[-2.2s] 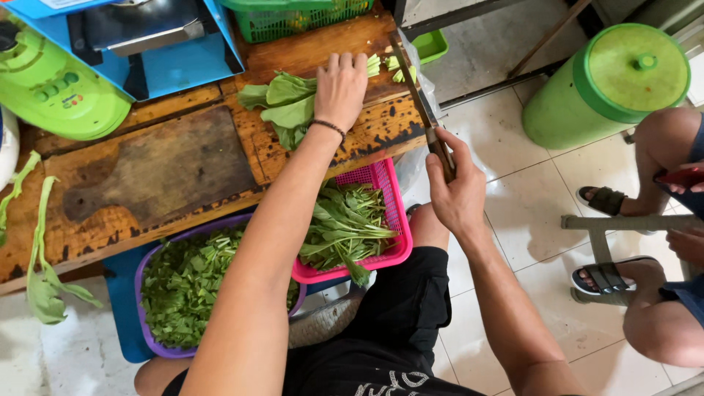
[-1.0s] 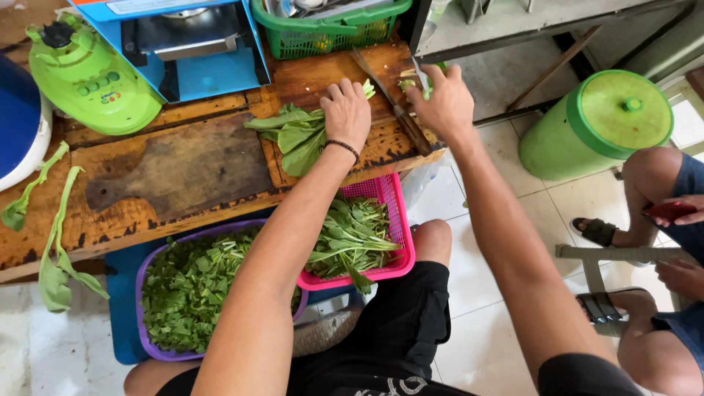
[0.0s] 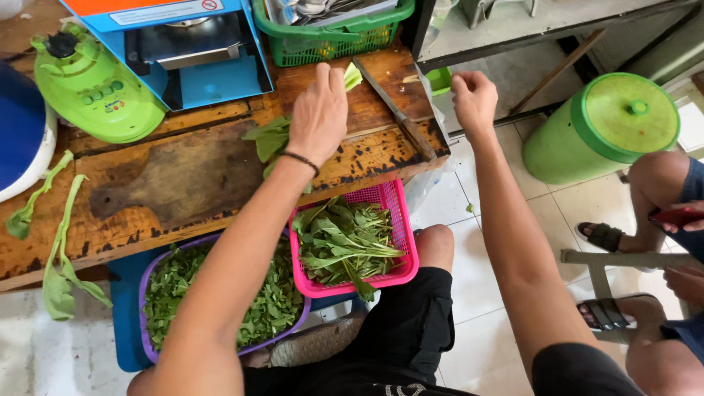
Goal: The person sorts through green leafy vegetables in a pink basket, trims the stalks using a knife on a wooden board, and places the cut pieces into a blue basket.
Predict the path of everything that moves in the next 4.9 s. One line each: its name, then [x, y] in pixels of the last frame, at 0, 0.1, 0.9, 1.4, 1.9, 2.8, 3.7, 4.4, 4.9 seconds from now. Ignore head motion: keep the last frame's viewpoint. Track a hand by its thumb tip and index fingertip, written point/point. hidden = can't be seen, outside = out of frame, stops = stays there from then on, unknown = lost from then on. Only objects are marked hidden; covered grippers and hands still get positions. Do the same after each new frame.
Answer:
knife with wooden handle: [396, 110] [396, 110] [316, 185] [219, 202] [190, 186] [177, 217] [158, 222] [198, 260] [151, 223]
bunch of leafy greens: [290, 128] [268, 135] [139, 201] [123, 215] [119, 219] [113, 223] [124, 215] [142, 212] [152, 205]
left hand: [325, 92]/[336, 91] [300, 99]/[315, 90] [204, 185]/[196, 158] [189, 193]/[189, 191] [180, 200]/[176, 199] [172, 200]/[173, 200] [159, 209]/[155, 210] [154, 215]/[154, 201] [154, 212]/[151, 214]
right hand: [452, 85]/[448, 83] [421, 91]/[422, 85] [320, 200]/[317, 182] [234, 225]/[230, 207] [211, 218]/[210, 200] [195, 242]/[194, 229] [186, 253]/[184, 241] [223, 295]/[221, 279] [171, 246]/[170, 235]

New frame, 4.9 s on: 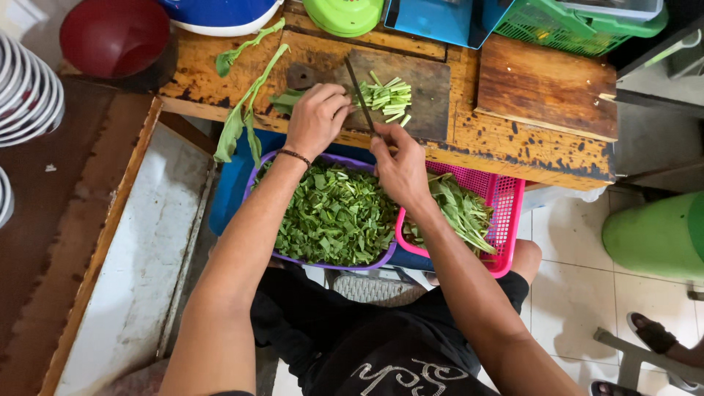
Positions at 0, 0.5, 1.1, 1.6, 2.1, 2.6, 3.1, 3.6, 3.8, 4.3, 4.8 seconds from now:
knife with wooden handle: [367, 113] [385, 152] [371, 113] [365, 115] [377, 115] [373, 124] [394, 137] [370, 109] [378, 144] [377, 113] [385, 161]
bunch of leafy greens: [352, 99] [357, 97] [371, 97] [376, 99] [383, 97] stops
left hand: [350, 106]/[347, 106] [345, 106]/[351, 97] [349, 106]/[347, 107] [350, 107]/[350, 104] [354, 102]/[351, 90] [348, 103]/[348, 99] stops
right hand: [377, 141]/[374, 131] [401, 187]/[396, 174] [384, 147]/[380, 136] [375, 143]/[371, 133] [391, 142]/[386, 131] [386, 154]/[381, 145] [408, 170]/[404, 158] [381, 144]/[377, 134] [390, 177]/[385, 165] [392, 152]/[387, 139] [400, 193]/[395, 179]

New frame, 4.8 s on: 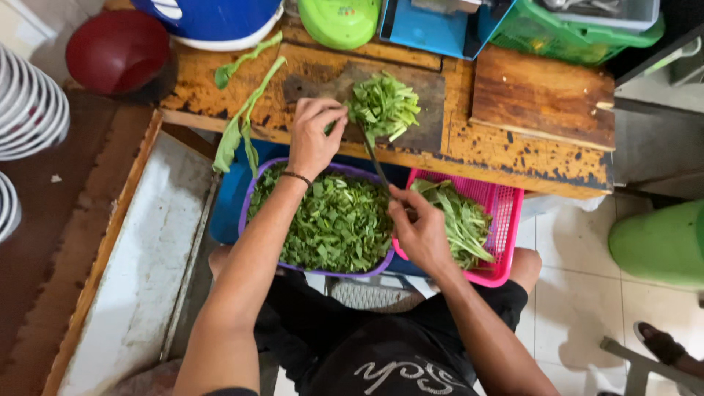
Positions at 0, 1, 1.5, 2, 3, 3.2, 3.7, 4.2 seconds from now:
knife with wooden handle: [380, 173] [379, 157] [377, 166] [364, 136] [395, 174] [458, 125] [502, 104] [504, 108]
left hand: [343, 116]/[346, 111] [340, 116]/[343, 112] [340, 118]/[343, 118] [336, 113]/[340, 113] [333, 114]/[339, 106] [338, 110]/[348, 100] [379, 140]/[368, 96] [378, 121]/[355, 79]
right hand: [395, 204]/[390, 190] [390, 189]/[387, 175] [391, 201]/[386, 189] [372, 171]/[367, 160] [401, 195]/[398, 178] [466, 162]/[467, 144] [510, 120]/[511, 104] [384, 97]/[387, 58]

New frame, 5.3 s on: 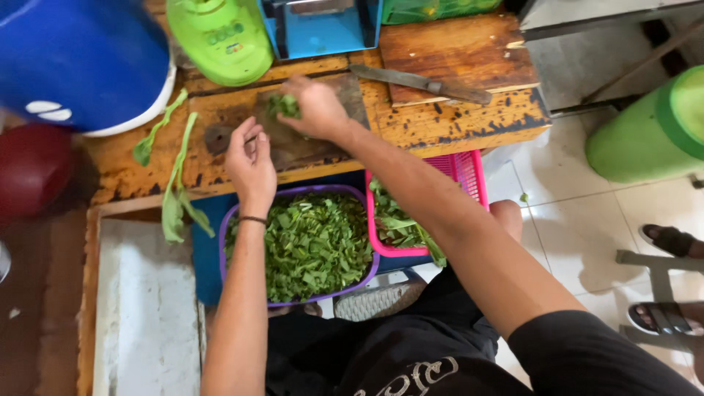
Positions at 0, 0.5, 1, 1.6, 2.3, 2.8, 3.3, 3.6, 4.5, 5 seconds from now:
knife with wooden handle: [421, 84] [421, 84] [421, 84] [421, 84] [421, 84] [421, 84] [421, 84] [421, 84] [375, 142] [348, 148]
bunch of leafy greens: [286, 107] [286, 221] [274, 239] hidden hidden hidden hidden hidden hidden hidden
long stalk with large leaves: [177, 176] [177, 176] [177, 176] [177, 176] [177, 176] [177, 176] [177, 176] [180, 161] [306, 130] [301, 133]
left hand: [260, 135]/[253, 120] [257, 247]/[257, 237] [246, 263]/[234, 251] [269, 194]/[256, 179] [259, 106]/[261, 109] [270, 240]/[275, 230] [208, 219]/[201, 211] [192, 167]/[177, 163] [317, 128]/[313, 123] [316, 125]/[315, 123]
right hand: [278, 115]/[281, 93] [274, 230]/[278, 212] [252, 265]/[243, 248] [297, 127]/[302, 106] [278, 149]/[279, 122] [280, 172]/[266, 159] [288, 238]/[272, 234] [343, 189]/[328, 175] [400, 179]/[396, 160] [370, 175]/[365, 164]

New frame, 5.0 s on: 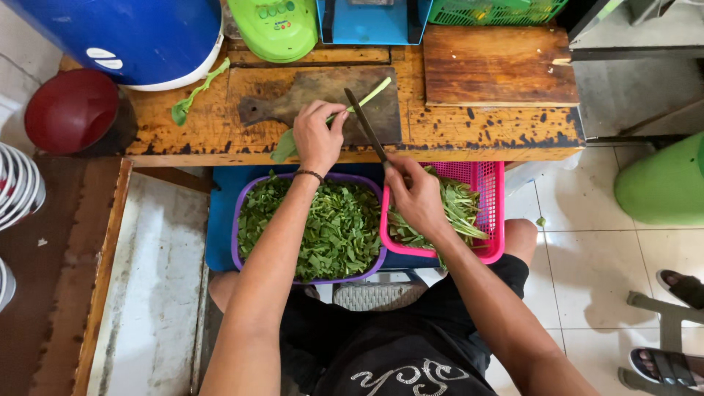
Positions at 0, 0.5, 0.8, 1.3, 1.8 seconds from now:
knife with wooden handle: [373, 140] [371, 132] [371, 139] [379, 147] [392, 134]
long stalk with large leaves: [330, 119] [322, 125] [322, 116] [305, 128] [332, 122]
left hand: [346, 114]/[345, 110] [316, 82]/[319, 82] [330, 109]/[325, 103] [305, 138]/[306, 130] [343, 128]/[335, 122]
right hand: [390, 169]/[387, 157] [388, 164]/[385, 152] [385, 169]/[382, 154] [397, 184]/[394, 168] [407, 182]/[408, 163]

